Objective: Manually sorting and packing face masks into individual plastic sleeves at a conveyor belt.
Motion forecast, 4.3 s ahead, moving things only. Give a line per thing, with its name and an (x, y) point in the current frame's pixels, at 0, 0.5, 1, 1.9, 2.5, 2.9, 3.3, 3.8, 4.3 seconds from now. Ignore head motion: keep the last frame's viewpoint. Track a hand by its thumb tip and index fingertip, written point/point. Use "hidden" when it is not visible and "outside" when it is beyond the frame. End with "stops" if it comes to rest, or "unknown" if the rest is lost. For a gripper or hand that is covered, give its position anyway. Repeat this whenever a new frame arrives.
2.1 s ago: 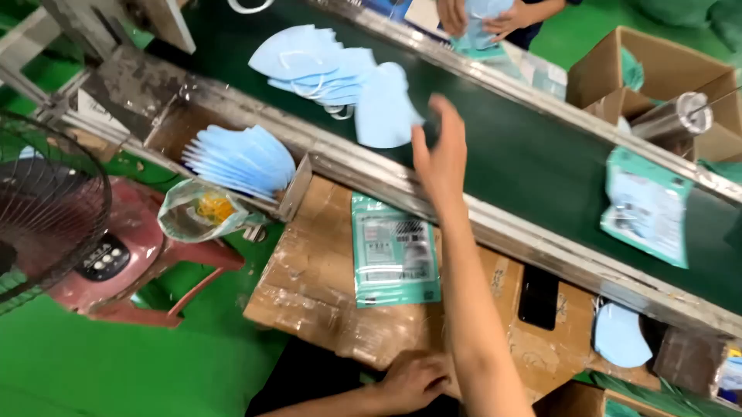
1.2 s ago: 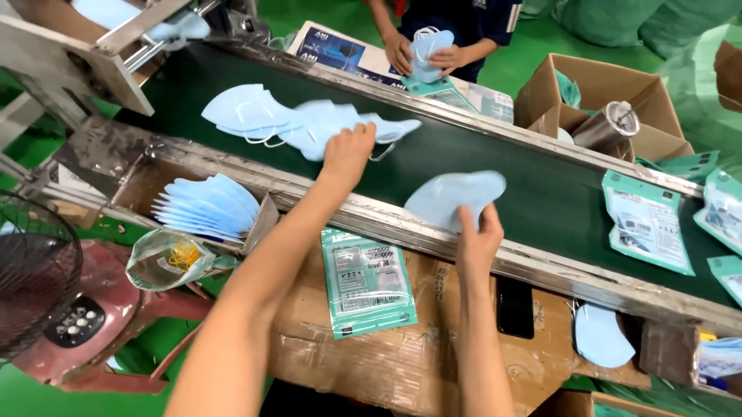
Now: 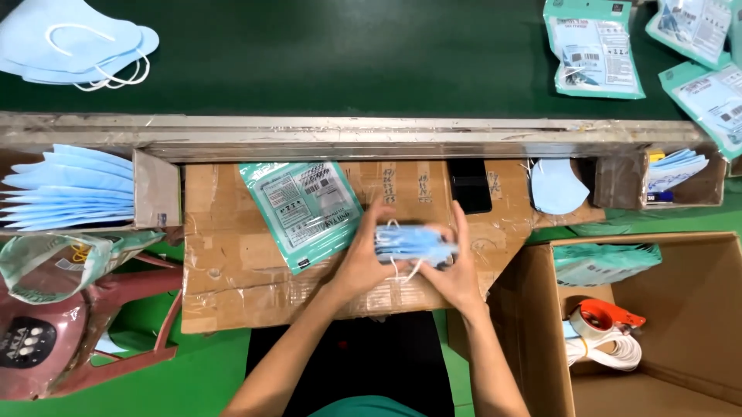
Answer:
stack of blue face masks: (412, 244) (414, 241) (430, 238) (366, 276) (393, 257) (377, 214) hidden hidden hidden
green plastic mask pouch: (304, 213) (304, 213) (306, 208) (323, 216) (354, 206) (364, 204) (376, 250) (397, 283) (387, 279)
left hand: (407, 266)/(380, 194) (413, 262)/(396, 210) (363, 248)/(362, 230) (337, 249)/(336, 238) (376, 255)/(370, 242) (380, 260)/(373, 244) (398, 285)/(401, 255) (355, 262)/(351, 254) (370, 269)/(368, 264)
right hand: (406, 263)/(450, 200) (411, 270)/(451, 207) (451, 247)/(457, 229) (374, 254)/(379, 243) (394, 235)/(434, 200) (398, 260)/(388, 251) (412, 274)/(411, 258) (454, 251)/(453, 242) (427, 252)/(428, 256)

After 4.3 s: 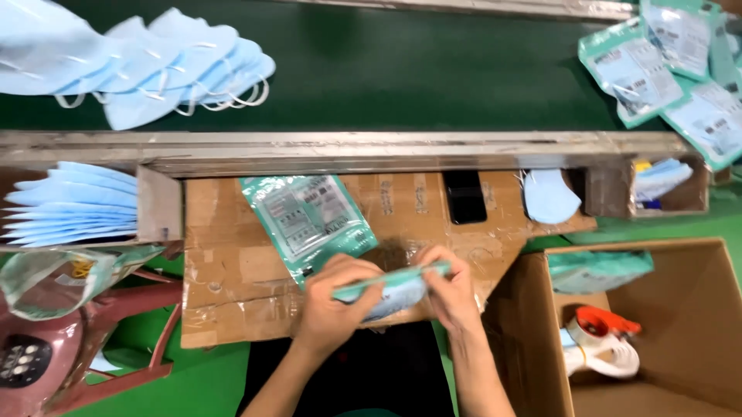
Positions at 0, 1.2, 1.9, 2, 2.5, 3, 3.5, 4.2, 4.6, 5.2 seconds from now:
stack of blue face masks: (180, 67) (444, 292) (424, 261) (421, 259) (421, 274) (421, 254) (362, 284) (376, 292) (381, 246) hidden
green plastic mask pouch: (308, 225) (308, 225) (308, 225) (308, 225) (308, 225) (310, 221) (310, 225) (330, 235) (346, 221) (382, 292)
left hand: (375, 279)/(373, 275) (425, 305)/(436, 250) (407, 284)/(398, 226) (414, 295)/(394, 228) (410, 292)/(396, 240) (334, 253)/(336, 244) (339, 266)/(339, 255) (359, 277)/(355, 264) (365, 273)/(354, 252) (369, 287)/(373, 269)
right hand: (429, 263)/(430, 267) (438, 283)/(448, 248) (416, 288)/(468, 224) (413, 290)/(461, 230) (406, 300)/(447, 237) (449, 248)/(442, 238) (376, 264)/(378, 258) (381, 261)/(400, 231) (385, 275)/(378, 269) (400, 289)/(402, 274)

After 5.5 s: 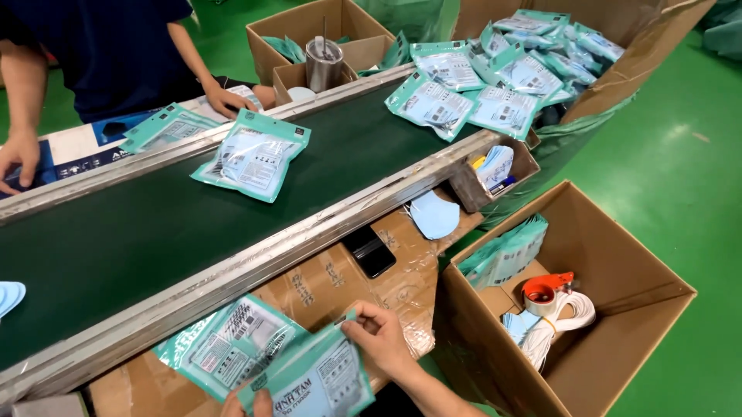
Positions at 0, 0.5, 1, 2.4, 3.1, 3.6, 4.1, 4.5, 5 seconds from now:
green plastic mask pouch: (313, 380) (326, 387) (389, 241) hidden hidden hidden hidden hidden hidden
stack of blue face masks: (10, 298) (10, 298) (10, 298) (103, 267) (330, 336) (333, 345) (292, 354) stops
left hand: (259, 390)/(257, 382) (288, 388)/(285, 377) (252, 363)/(243, 347) (192, 268)/(181, 247) (338, 375)/(294, 316) (347, 370)/(304, 326) (271, 372)/(293, 346) (277, 374)/(299, 351) (283, 375)/(303, 353)
right hand: (344, 327)/(344, 326) (333, 344)/(334, 345) (413, 278)/(410, 271) (318, 304)/(317, 265) (345, 364)/(344, 314) (337, 375)/(335, 316) (337, 331)/(331, 309) (319, 349)/(314, 332) (317, 352)/(309, 345)

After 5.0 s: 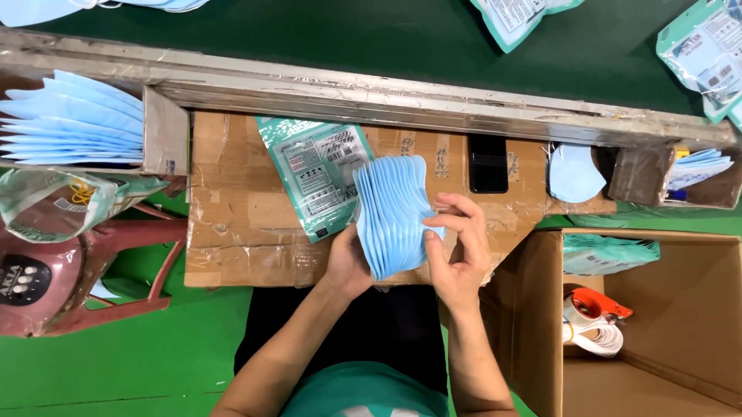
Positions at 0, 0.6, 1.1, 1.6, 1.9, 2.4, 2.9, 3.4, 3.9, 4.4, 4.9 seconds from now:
stack of blue face masks: (394, 215) (400, 217) (396, 211) (442, 194) (409, 212) (473, 200) (458, 221) (392, 238) (372, 235) (369, 247) (386, 230)
small stack of blue face masks: hidden hidden hidden (290, 157) (14, 100) (357, 192) (441, 194) stops
green plastic mask pouch: (315, 174) (315, 174) (315, 174) (315, 174) (315, 174) (315, 174) (315, 174) (315, 174) (322, 172) (323, 192) (339, 176)
left hand: (361, 220)/(388, 214) (368, 225)/(389, 214) (365, 225)/(382, 207) (268, 183)/(263, 164) (17, 146)/outside (337, 199)/(330, 174) (441, 249)/(436, 217) (366, 248)/(361, 215) (354, 226)/(357, 207) (349, 229)/(349, 222) (369, 230)/(367, 213)
right hand: (426, 232)/(427, 223) (423, 233)/(420, 229) (416, 231)/(449, 184) (468, 214)/(501, 187) (438, 223)/(462, 194) (496, 224)/(516, 199) (473, 251)/(495, 228) (406, 250)/(410, 234) (396, 220)/(397, 208) (374, 222)/(385, 211) (389, 208)/(421, 175)

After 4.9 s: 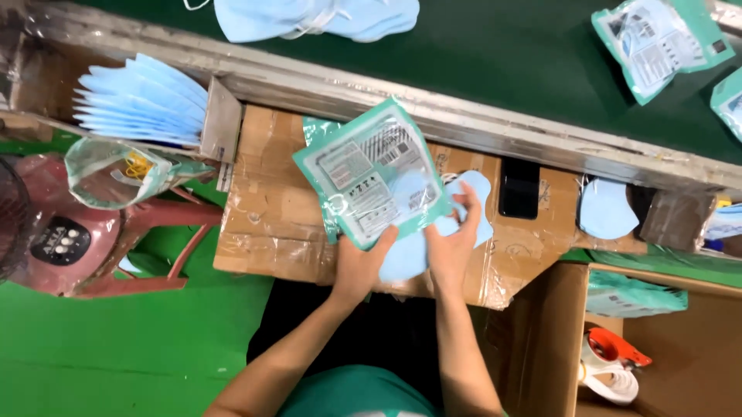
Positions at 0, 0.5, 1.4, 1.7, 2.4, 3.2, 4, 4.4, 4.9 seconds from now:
stack of blue face masks: (412, 232) (422, 191) hidden hidden hidden hidden hidden hidden hidden
green plastic mask pouch: (373, 174) (412, 183) (430, 254) (465, 260) (522, 296) hidden hidden hidden hidden
filled green mask pouch: (729, 104) (729, 104) (729, 104) (729, 104) (729, 104) outside outside outside outside
left hand: (394, 231)/(393, 214) (413, 248)/(416, 236) (377, 239)/(382, 226) (385, 245)/(390, 227) (444, 257)/(448, 249) (592, 185)/(609, 124) (574, 172)/(599, 114) (579, 167)/(613, 122) (590, 176)/(625, 122)
right hand: (416, 212)/(451, 184) (423, 226)/(417, 213) (470, 239)/(470, 233) (473, 239)/(476, 236) (483, 256)/(485, 253) outside outside outside outside

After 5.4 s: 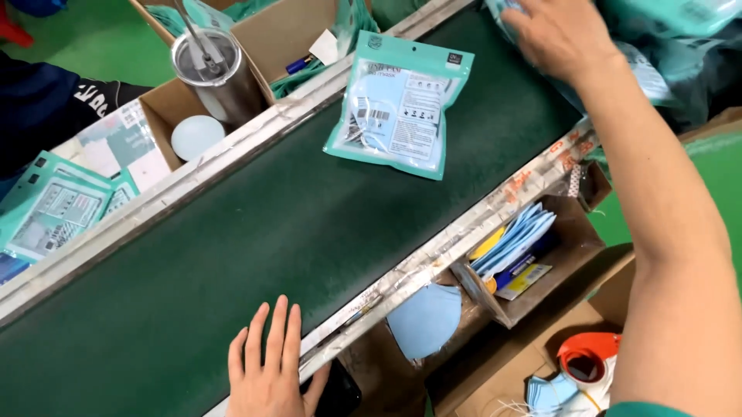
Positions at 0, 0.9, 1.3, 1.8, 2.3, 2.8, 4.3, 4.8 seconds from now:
filled green mask pouch: (400, 105) (400, 105) (400, 105) (400, 105) (400, 105) (386, 98) hidden hidden
left hand: (323, 364)/(291, 309) (326, 359)/(293, 306) (323, 354)/(291, 303) (326, 354)/(289, 305) (318, 351)/(283, 302) (313, 358)/(276, 314) outside outside
right hand: (528, 23)/(525, 12) (602, 31)/outside outside (537, 54)/(524, 43) outside (380, 150)/(367, 124) outside outside

